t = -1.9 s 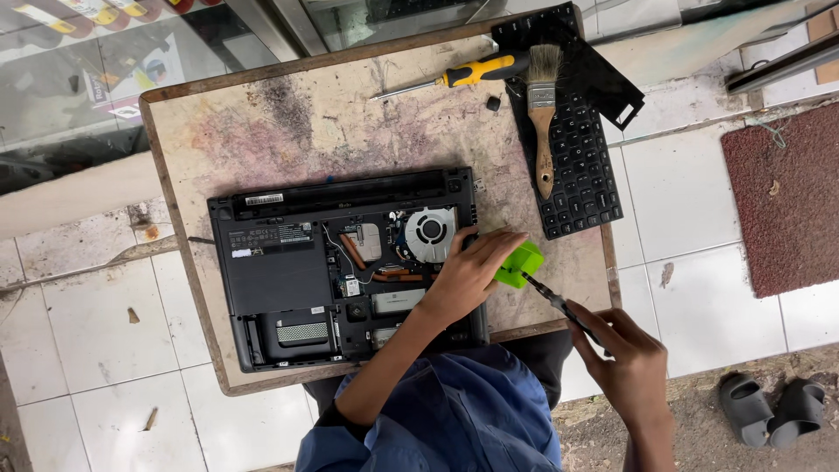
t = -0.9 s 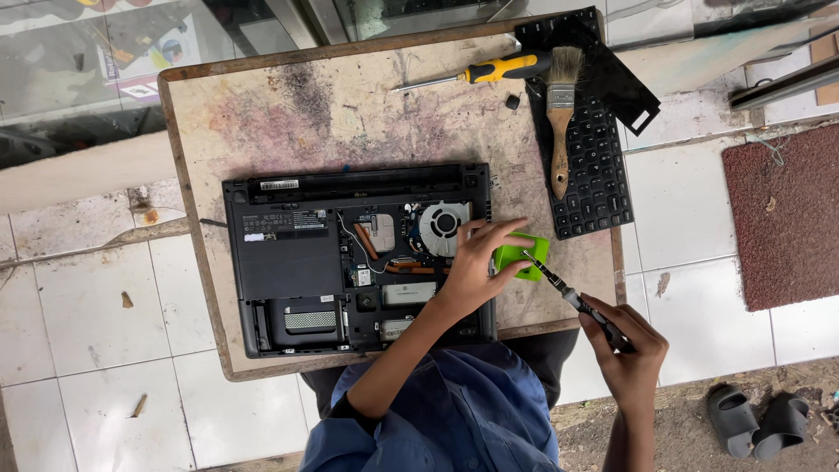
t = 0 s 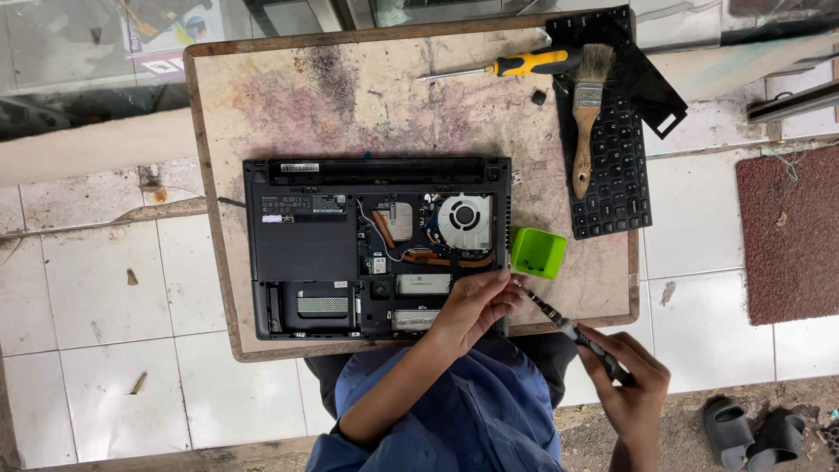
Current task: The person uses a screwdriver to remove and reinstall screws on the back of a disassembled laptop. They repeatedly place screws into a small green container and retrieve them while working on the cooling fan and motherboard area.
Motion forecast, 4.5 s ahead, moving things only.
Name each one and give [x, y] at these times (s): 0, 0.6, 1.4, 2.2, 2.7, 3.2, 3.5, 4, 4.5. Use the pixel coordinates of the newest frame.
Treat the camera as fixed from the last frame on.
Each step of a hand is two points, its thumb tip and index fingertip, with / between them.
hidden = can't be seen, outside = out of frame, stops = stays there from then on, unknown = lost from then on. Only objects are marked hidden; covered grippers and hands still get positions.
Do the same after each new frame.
black and silver precision screwdriver: [574, 333] [541, 347] [524, 345] [490, 346] [471, 321] [416, 274] [405, 278] [402, 278] [379, 278]
tiny screw: [515, 282] [483, 297] [475, 300] [444, 295] [406, 273] hidden hidden hidden hidden
left hand: [506, 276]/[527, 280] [473, 295]/[481, 293] [470, 296]/[480, 299] [400, 301]/[410, 285] [423, 308]/[385, 270] [432, 302]/[382, 268] stops
right hand: [578, 348]/[583, 326] [547, 364]/[548, 344] [535, 360]/[537, 347] [496, 358]/[499, 343] [471, 329]/[476, 316] [423, 286]/[412, 268] [408, 288]/[395, 274] [407, 288]/[394, 273] [394, 289]/[380, 272]

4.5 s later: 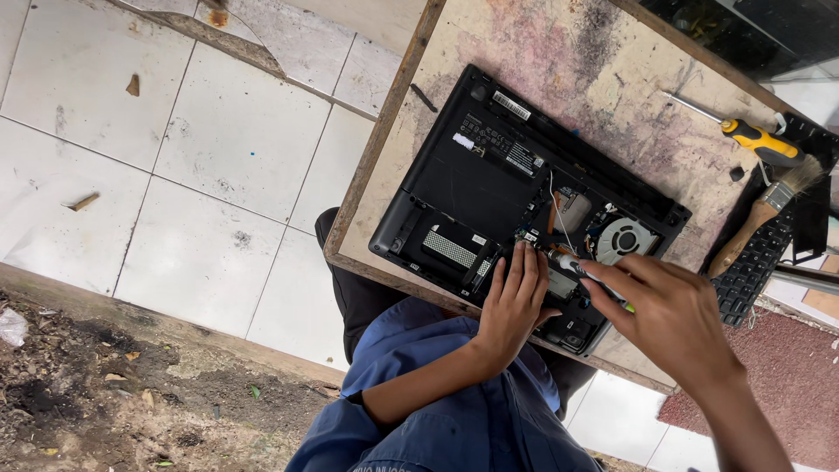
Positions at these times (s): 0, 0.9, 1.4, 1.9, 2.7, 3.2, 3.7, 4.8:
black and silver precision screwdriver: [577, 267] [555, 247] hidden hidden hidden hidden hidden [561, 254]
right hand: [590, 286]/[583, 262] [596, 247]/[582, 244] [556, 246]/[552, 246] [567, 240]/[557, 235] [559, 246]/[551, 240] [561, 228]/[573, 255] [570, 257]/[581, 274] [594, 257]/[566, 228]

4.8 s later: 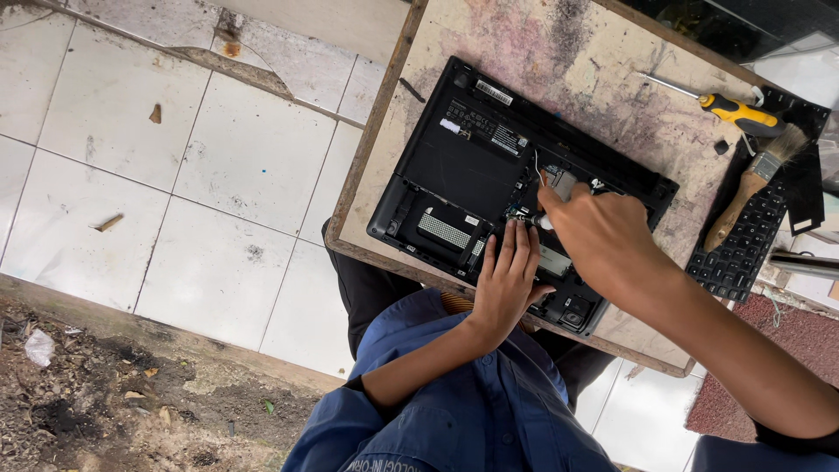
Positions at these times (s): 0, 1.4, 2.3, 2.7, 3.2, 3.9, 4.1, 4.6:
black and silver precision screwdriver: [547, 222] [579, 218] [670, 278] [668, 280] [726, 328] [659, 276] [643, 268] [635, 265]
right hand: [577, 221]/[550, 197] [557, 218]/[558, 208] [655, 283]/[662, 288] [660, 280]/[668, 280] [706, 323]/[712, 343] [649, 276]/[666, 275] [642, 279]/[654, 272] [634, 281]/[645, 279]

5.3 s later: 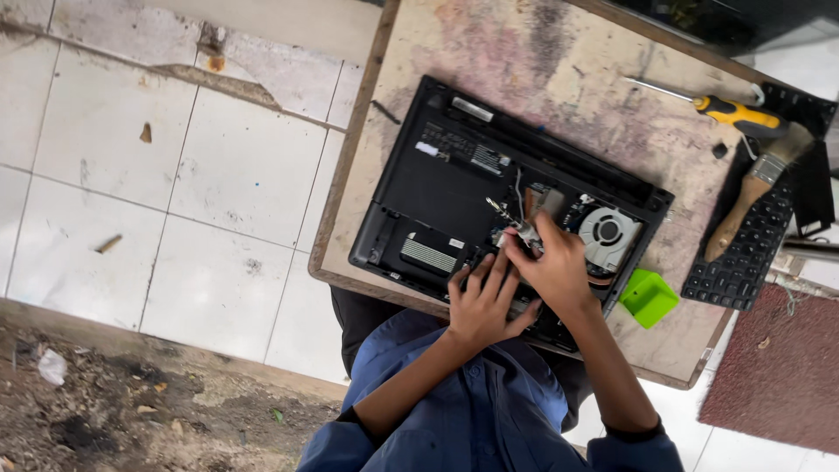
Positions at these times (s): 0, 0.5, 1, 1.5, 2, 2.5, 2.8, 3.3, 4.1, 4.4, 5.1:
black and silver precision screwdriver: [524, 229] [500, 231] [525, 223] [623, 218] [565, 199] stops
right hand: [509, 234]/[525, 235] [501, 239]/[509, 234] [508, 246]/[524, 235] [592, 216]/[604, 219] [568, 204]/[573, 190] [491, 239]/[498, 243] [490, 239]/[497, 246] [501, 238]/[508, 244] [498, 239]/[502, 242] stops

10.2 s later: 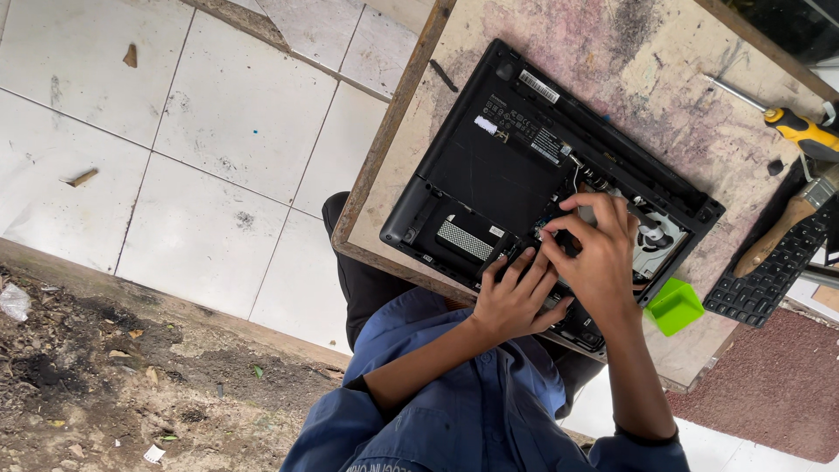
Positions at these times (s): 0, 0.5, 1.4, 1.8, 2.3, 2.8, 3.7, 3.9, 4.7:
left hand: [570, 297]/[553, 268] [569, 296]/[553, 268] [571, 296]/[567, 249] [571, 298]/[558, 264] [569, 297]/[558, 262] [569, 298]/[557, 263] [569, 296]/[559, 258] stops
right hand: [547, 229]/[552, 236] [547, 230]/[552, 235] [581, 231]/[583, 237] [546, 229]/[544, 226] [541, 232]/[539, 236] [543, 232]/[542, 231] [553, 228]/[542, 234] [557, 226]/[541, 233] [566, 225]/[568, 232]

